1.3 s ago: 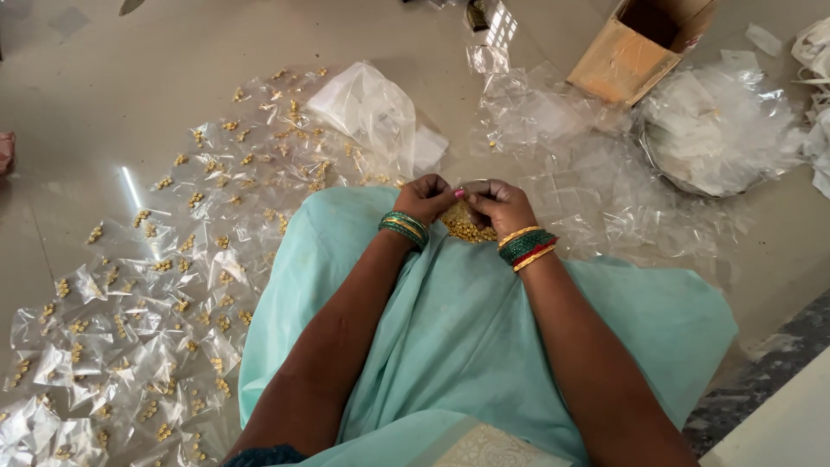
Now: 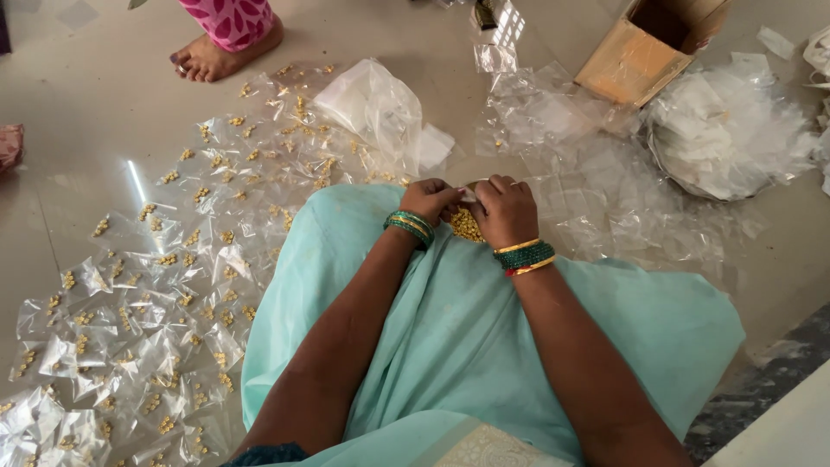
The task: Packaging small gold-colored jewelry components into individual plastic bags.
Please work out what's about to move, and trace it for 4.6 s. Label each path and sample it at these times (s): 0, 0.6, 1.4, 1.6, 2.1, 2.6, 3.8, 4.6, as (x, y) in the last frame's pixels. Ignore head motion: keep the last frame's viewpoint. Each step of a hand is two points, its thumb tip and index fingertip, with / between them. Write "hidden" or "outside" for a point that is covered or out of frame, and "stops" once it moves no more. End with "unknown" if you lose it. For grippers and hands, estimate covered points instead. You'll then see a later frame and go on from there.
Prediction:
small clear plastic bag: (466, 195) (468, 202) (471, 203) (469, 202) (455, 191) (429, 190) (443, 205) (447, 203)
left hand: (460, 185)/(454, 200) (459, 194)/(459, 197) (464, 202)/(458, 199) (464, 203)/(460, 198) (456, 175)/(442, 154) (418, 163)/(424, 171) (432, 177)/(441, 188) (437, 174)/(450, 184)
right hand: (476, 202)/(479, 194) (485, 203)/(469, 178) (478, 230)/(473, 216) (477, 228)/(468, 208) (466, 240)/(451, 185) (492, 210)/(487, 202) (502, 186)/(499, 186) (466, 198)/(463, 195)

